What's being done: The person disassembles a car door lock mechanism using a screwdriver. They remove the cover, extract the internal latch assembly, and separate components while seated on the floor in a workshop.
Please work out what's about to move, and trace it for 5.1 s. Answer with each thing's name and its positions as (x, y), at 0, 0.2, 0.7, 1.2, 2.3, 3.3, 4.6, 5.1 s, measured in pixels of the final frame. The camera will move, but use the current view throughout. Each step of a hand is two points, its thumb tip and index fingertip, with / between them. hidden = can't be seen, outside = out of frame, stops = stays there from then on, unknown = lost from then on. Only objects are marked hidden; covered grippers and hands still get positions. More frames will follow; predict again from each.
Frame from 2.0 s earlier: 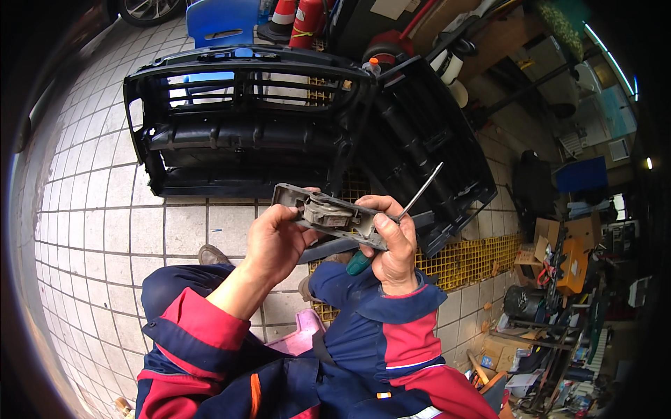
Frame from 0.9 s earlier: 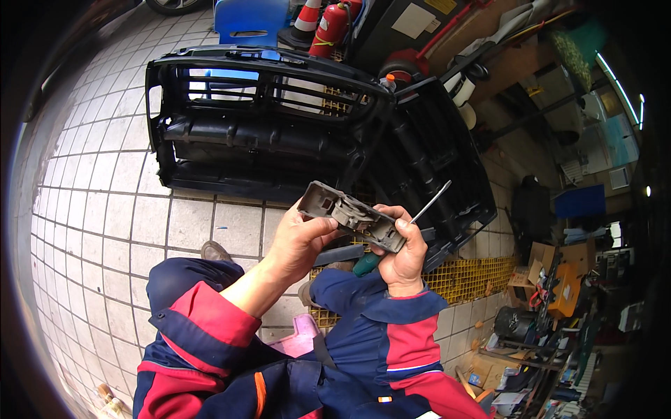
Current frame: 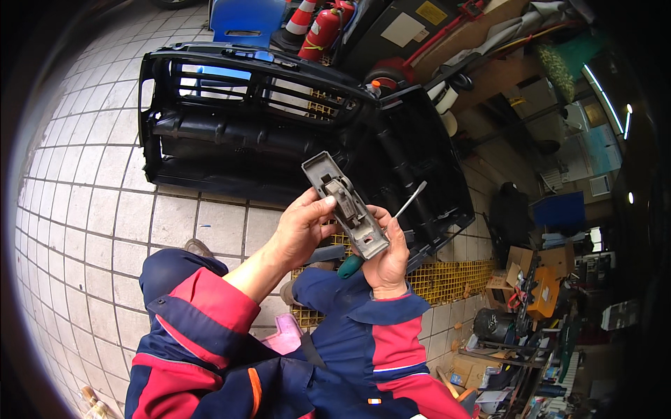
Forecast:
long gray plastic housing: (345, 205) (364, 224) (380, 288) outside (368, 267) (364, 264) (374, 274) (402, 277)
small gray latch actuator: (344, 202) (363, 220) (383, 282) hidden (368, 263) (363, 259) (375, 268) hidden
green-handled flathead screwdriver: (390, 224) (394, 272) (421, 335) (431, 322) (398, 344) (398, 342) (409, 305) (413, 275)
left hand: (329, 196)/(343, 187) (344, 201)/(374, 205) (372, 262)/(406, 272) outside/(424, 408) (351, 248)/(371, 249) (350, 248)/(372, 252) (370, 261)/(376, 255) (377, 278)/(384, 260)
right hand: (396, 220)/(369, 211) (399, 257)/(387, 248) (417, 341)/(412, 326) (419, 336)/(419, 318) (397, 372)/(404, 347) (398, 368)/(404, 346) (387, 324)/(400, 310) (403, 290)/(404, 270)

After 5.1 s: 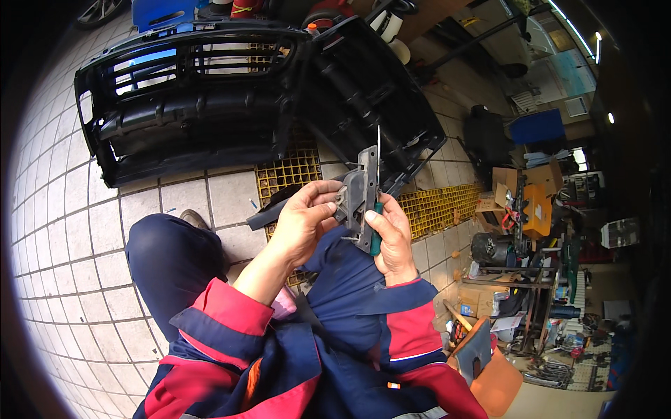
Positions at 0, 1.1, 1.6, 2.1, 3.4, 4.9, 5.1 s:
long gray plastic housing: (365, 199) (361, 191) (363, 191) (364, 186) (354, 180) (348, 195) (348, 198)
right hand: (368, 213)/(367, 192) (359, 207)/(367, 186) (360, 206)/(366, 185) (363, 203)/(364, 182) (380, 198)/(364, 180) (351, 203)/(361, 188) (349, 207)/(362, 192)

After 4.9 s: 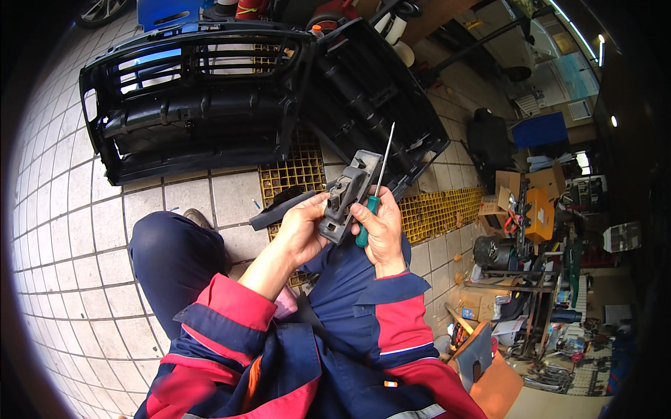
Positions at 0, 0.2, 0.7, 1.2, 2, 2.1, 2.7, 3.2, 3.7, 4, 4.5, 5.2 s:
long gray plastic housing: (350, 196) (350, 199) (342, 201) (342, 197) (313, 193) (314, 192) (314, 194) (306, 196) (303, 196) (299, 195) (320, 158) (324, 146)
small gray latch actuator: hidden hidden hidden hidden (313, 189) (314, 187) (315, 190) (307, 190) (304, 191) (300, 189) (322, 151) (332, 139)
green-handled flathead screwdriver: (376, 191) (376, 192) (364, 198) (369, 194) (365, 253) (374, 265) (365, 252) (354, 246) (351, 243) (360, 245) (366, 149) (358, 135)
left hand: (327, 204)/(342, 194) (327, 208)/(345, 199) (322, 214)/(337, 210) (325, 205)/(340, 200) (295, 183)/(315, 184) (297, 183)/(317, 182) (296, 175)/(319, 180) (296, 177)/(314, 181) (292, 176)/(310, 181) (285, 174)/(316, 180) (304, 131)/(336, 142) (321, 145)/(322, 139)
right hand: (353, 204)/(363, 190) (351, 207)/(364, 193) (336, 217)/(350, 210) (344, 210)/(356, 196) (377, 279)/(373, 252) (389, 291)/(388, 265) (387, 280)/(378, 257) (373, 263)/(364, 240) (365, 262)/(359, 243) (385, 278)/(380, 242) (334, 170)/(351, 156) (337, 150)/(334, 136)

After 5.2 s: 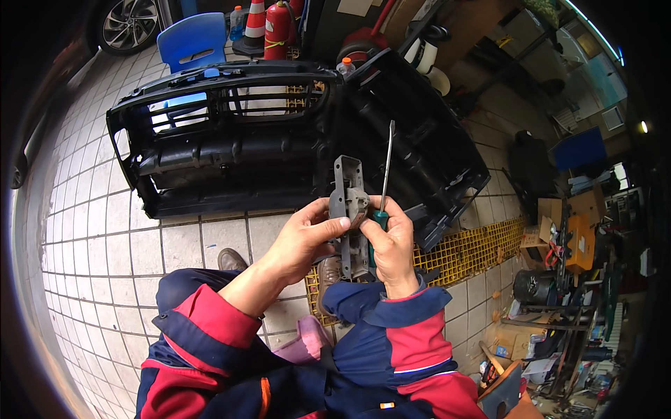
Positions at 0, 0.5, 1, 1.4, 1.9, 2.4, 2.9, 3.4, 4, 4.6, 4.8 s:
long gray plastic housing: (348, 215) (339, 206) (336, 216) (343, 213) (338, 219) (333, 219) (353, 207) (357, 193) (318, 186) stops
small gray latch actuator: (356, 206) (337, 208) (336, 215) (343, 217) (340, 213) (343, 213) (354, 223) (347, 215) (339, 204) (356, 190) (355, 192)
green-handled flathead screwdriver: (384, 201) (373, 205) (366, 203) (374, 201) (379, 202) (369, 205) (386, 199) (387, 196) (374, 201) (395, 199) (395, 202)
left hand: (343, 217)/(347, 204) (351, 230)/(341, 193) (350, 228)/(344, 197) (351, 232)/(344, 196) (345, 228)/(343, 194) (321, 207)/(341, 200) (345, 236)/(346, 183) (364, 249)/(341, 174) (321, 202)/(320, 179) (293, 187)/(317, 190) (292, 183)/(321, 185)
right hand: (361, 218)/(358, 203) (348, 222)/(355, 216) (347, 230)/(350, 196) (349, 231)/(352, 198) (350, 222)/(366, 183) (340, 222)/(353, 195) (353, 221)/(369, 191) (344, 233)/(368, 196) (332, 225)/(353, 201) (352, 211)/(375, 197) (353, 213)/(376, 198)

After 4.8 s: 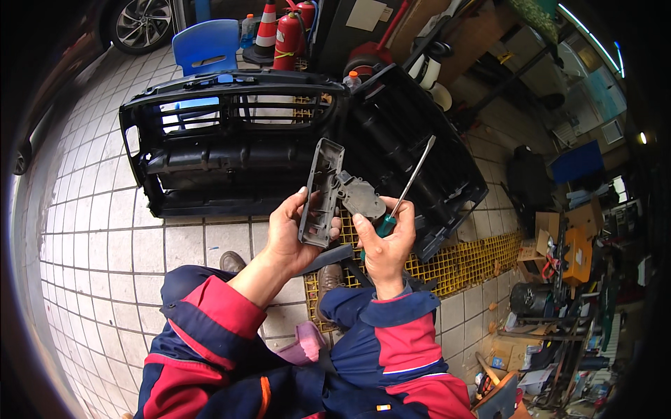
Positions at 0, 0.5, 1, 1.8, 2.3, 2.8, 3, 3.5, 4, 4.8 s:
long gray plastic housing: (321, 193) (326, 194) (335, 212) (336, 231) (342, 224) (348, 224) (348, 223) (356, 198) (366, 209) (353, 217)
small gray latch actuator: (360, 197) (353, 204) (352, 211) (355, 222) (357, 220) (364, 219) (364, 218) hidden hidden hidden
green-handled flathead screwdriver: (396, 207) (395, 205) (378, 203) (370, 204) (376, 203) (393, 207) (392, 206) (387, 208) (373, 214) (365, 228)
left hand: (301, 187)/(328, 190) (308, 188)/(334, 191) (321, 196)/(339, 210) (333, 212)/(344, 224) (335, 213)/(346, 219) (339, 218)/(353, 213) (339, 218)/(351, 213) (355, 229)/(340, 199) (351, 240)/(347, 199) (354, 254)/(347, 203)
right hand: (357, 216)/(379, 204) (353, 225)/(375, 204) (349, 219)/(369, 203) (351, 230)/(366, 212) (358, 227)/(371, 206) (361, 225)/(373, 202) (359, 222)/(371, 203) (367, 218)/(368, 193) (378, 203)/(360, 211) (378, 193)/(348, 206)

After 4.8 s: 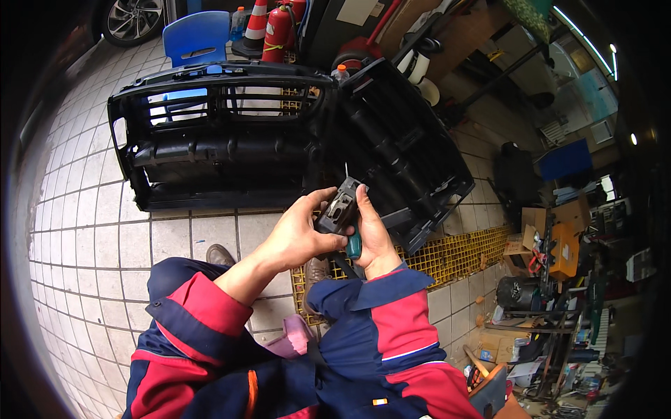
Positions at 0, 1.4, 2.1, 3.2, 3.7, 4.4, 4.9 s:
long gray plastic housing: (341, 206) (339, 207) (323, 208) (313, 190) (309, 194) (322, 202) (317, 211)
green-handled flathead screwdriver: (352, 218) (364, 203) (347, 194) (356, 203) (354, 203) (374, 208) (365, 205)
left hand: (341, 243)/(334, 192) (311, 194)/(339, 209) (316, 195)/(327, 206) (308, 181)/(309, 184) (308, 184)/(312, 183) (320, 193)/(326, 194) (309, 190)/(325, 203)
right hand: (365, 183)/(336, 196) (363, 189)/(346, 197) (325, 220)/(348, 190) (316, 209)/(343, 192) (313, 212)/(333, 192) (364, 183)/(356, 193) (345, 197)/(341, 190)

